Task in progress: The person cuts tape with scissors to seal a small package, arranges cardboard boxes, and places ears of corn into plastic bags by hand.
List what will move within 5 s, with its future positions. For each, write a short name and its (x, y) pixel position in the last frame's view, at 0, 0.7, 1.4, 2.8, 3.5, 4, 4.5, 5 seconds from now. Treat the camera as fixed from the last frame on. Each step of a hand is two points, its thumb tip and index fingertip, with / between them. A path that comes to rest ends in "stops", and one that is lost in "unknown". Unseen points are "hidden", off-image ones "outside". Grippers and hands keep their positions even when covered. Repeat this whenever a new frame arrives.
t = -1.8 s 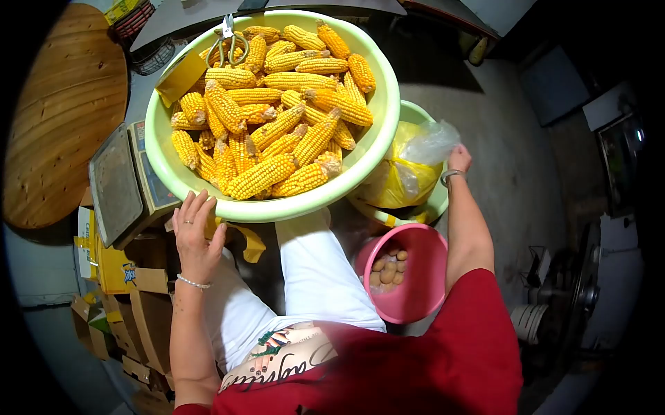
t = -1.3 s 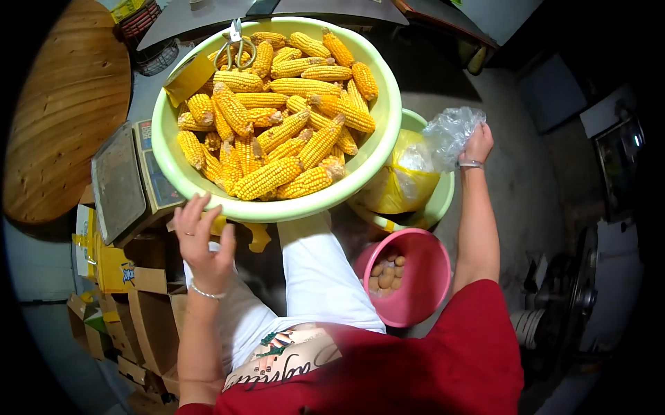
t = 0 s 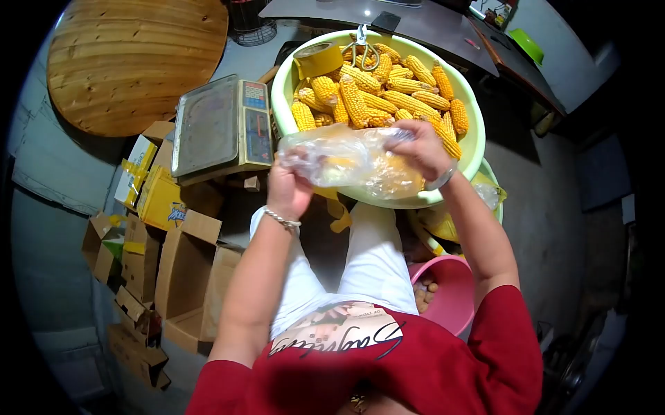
clear plastic bag: (351, 161) (361, 153) (402, 151) (381, 155) (390, 155) (391, 153) (391, 154) (370, 153)
long orange-yellow ear of corn: (444, 138) (444, 138) (444, 138) (444, 138) (444, 138) (438, 136) (461, 102) (387, 137)
left hand: (298, 153)/(303, 150) (344, 148)/(340, 143) (364, 155)/(369, 148) (353, 139)/(356, 140) (357, 144)/(349, 145) (364, 148)/(351, 142) (360, 140)/(350, 148) (356, 130)/(350, 141)
right hand: (385, 151)/(382, 138) (389, 145)/(396, 109) (439, 130)/(431, 124) (412, 150)/(407, 147) (433, 129)/(431, 127) (447, 141)/(438, 123) (455, 113)/(460, 93) (395, 154)/(376, 120)

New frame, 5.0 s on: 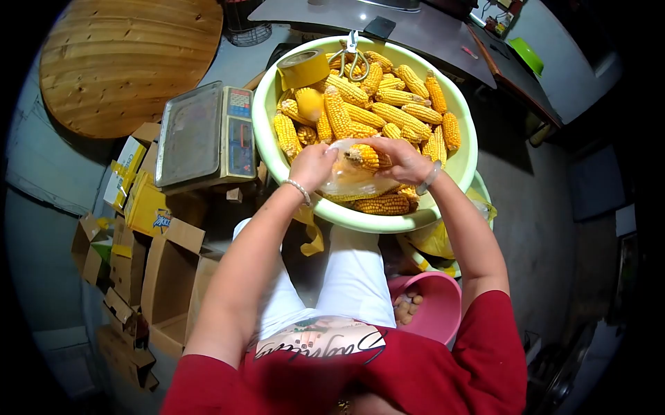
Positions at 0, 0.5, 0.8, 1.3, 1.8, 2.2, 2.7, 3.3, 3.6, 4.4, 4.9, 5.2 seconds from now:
clear plastic bag: (351, 174) (344, 165) (357, 163) (363, 172) (360, 176) (357, 175) (345, 185) (352, 170) (342, 180) (348, 173) (344, 138) (268, 94)
long orange-yellow ear of corn: (369, 158) (344, 160) (359, 164) (358, 166) (352, 166) (353, 166) (356, 164) (359, 160) (339, 171) (343, 164) (348, 168) (284, 124)
small stubby ear of corn: hidden hidden hidden hidden hidden (420, 124) (339, 158) hidden hidden hidden hidden hidden
left hand: (336, 150)/(331, 160) (327, 148)/(326, 148) (327, 156)/(324, 153) (337, 182)/(327, 173) (328, 166)/(323, 165) (325, 161)/(320, 162) (322, 148)/(322, 148) (316, 158)/(315, 152) (324, 196)/(319, 178) (356, 196)/(362, 185) (338, 127)/(340, 124) (258, 74)/(265, 71)
right hand: (377, 177)/(357, 141) (360, 161)/(349, 149) (390, 144)/(398, 126) (391, 167)/(390, 164) (416, 138)/(405, 127) (422, 130)/(416, 117) (333, 168)/(328, 152) (317, 178)/(319, 178) (364, 182)/(360, 159) (364, 196)/(361, 199) (395, 201)/(392, 192) (396, 199)/(392, 195)

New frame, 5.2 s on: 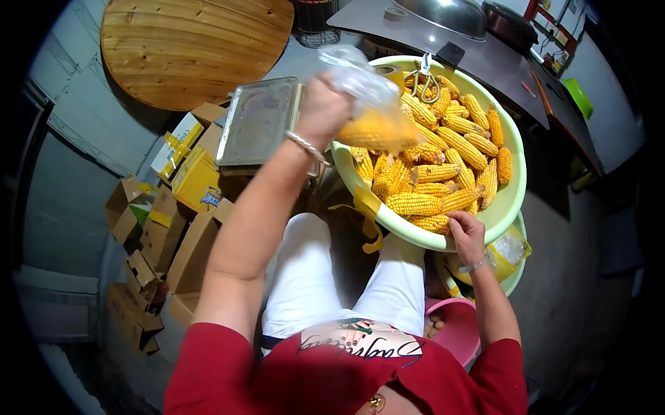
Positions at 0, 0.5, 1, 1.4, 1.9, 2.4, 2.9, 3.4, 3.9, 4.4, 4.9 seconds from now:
clear plastic bag: (366, 102) (252, 104) (268, 115) (263, 123) stops
long orange-yellow ear of corn: (374, 132) (260, 115) (260, 103) (254, 114) stops
left hand: (361, 81)/(366, 80) (244, 91)/(245, 88) (262, 122)/(263, 116) (261, 150)/(267, 130) (266, 165)/(263, 145) (309, 223)/(308, 219) stops
right hand: (451, 220)/(448, 216) (450, 220)/(447, 216) (449, 220)/(447, 216) (450, 221)/(448, 217) (450, 221)/(448, 217) (458, 217)/(456, 213) stops

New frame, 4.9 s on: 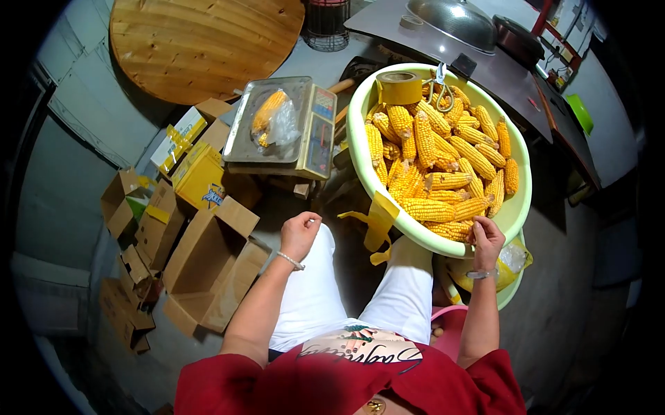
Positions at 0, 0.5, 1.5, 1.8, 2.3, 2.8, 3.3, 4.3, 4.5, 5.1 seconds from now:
clear plastic bag: (276, 119) (276, 119) (278, 108) (273, 103) (356, 68) (461, 193) (445, 192) (444, 189) (445, 197) (430, 199)
long orange-yellow ear of corn: (268, 109) (268, 109) (271, 105) (281, 114) (360, 96) (460, 208) (443, 213) (442, 209) (438, 210) hidden
small stubby ear of corn: (262, 138) (262, 138) hidden hidden (319, 120) hidden hidden hidden hidden hidden
left hand: (318, 221)/(317, 221) (276, 194)/(274, 187) (284, 114)/(287, 106) (269, 86)/(268, 86) (369, 32)/(372, 37) (463, 194)/(466, 187) (438, 190)/(440, 169) (423, 170)/(425, 166) (434, 174)/(436, 166) (430, 189)/(430, 184)
right hand: (476, 223)/(474, 218) (474, 223)/(473, 218) (473, 223)/(471, 219) (473, 223)/(472, 218) (473, 222)/(472, 217) (457, 215)/(474, 178) (460, 192)/(452, 182) (482, 172)/(479, 170) (474, 171)/(469, 169) (430, 192)/(427, 181)

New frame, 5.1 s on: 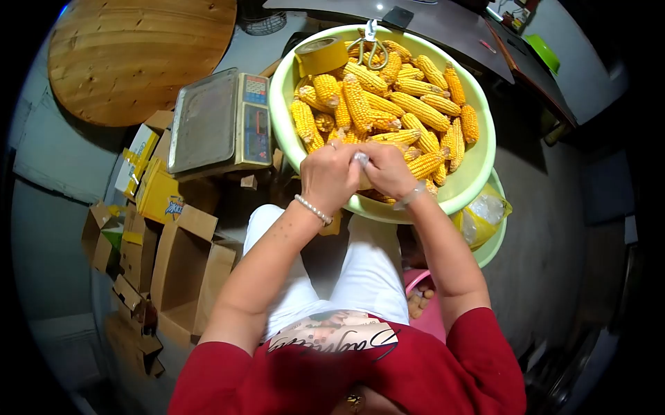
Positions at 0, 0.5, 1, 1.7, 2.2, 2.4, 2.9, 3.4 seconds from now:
clear plastic bag: (361, 168) (372, 168) (383, 170) (370, 155) (372, 163) (373, 166) (382, 173) (378, 157)
left hand: (355, 158)/(355, 153) (361, 154)/(367, 140) (366, 160)/(359, 154) (368, 161)/(364, 160) (381, 172)/(376, 151) (376, 161)/(377, 149) (368, 161)/(375, 150) (391, 178)/(387, 165)
right hand: (360, 160)/(355, 149) (368, 163)/(363, 153) (383, 147)/(379, 144) (377, 149)/(373, 146) (379, 153)/(380, 145) (373, 154)/(375, 147) (388, 159)/(385, 155) (396, 149)/(395, 145)

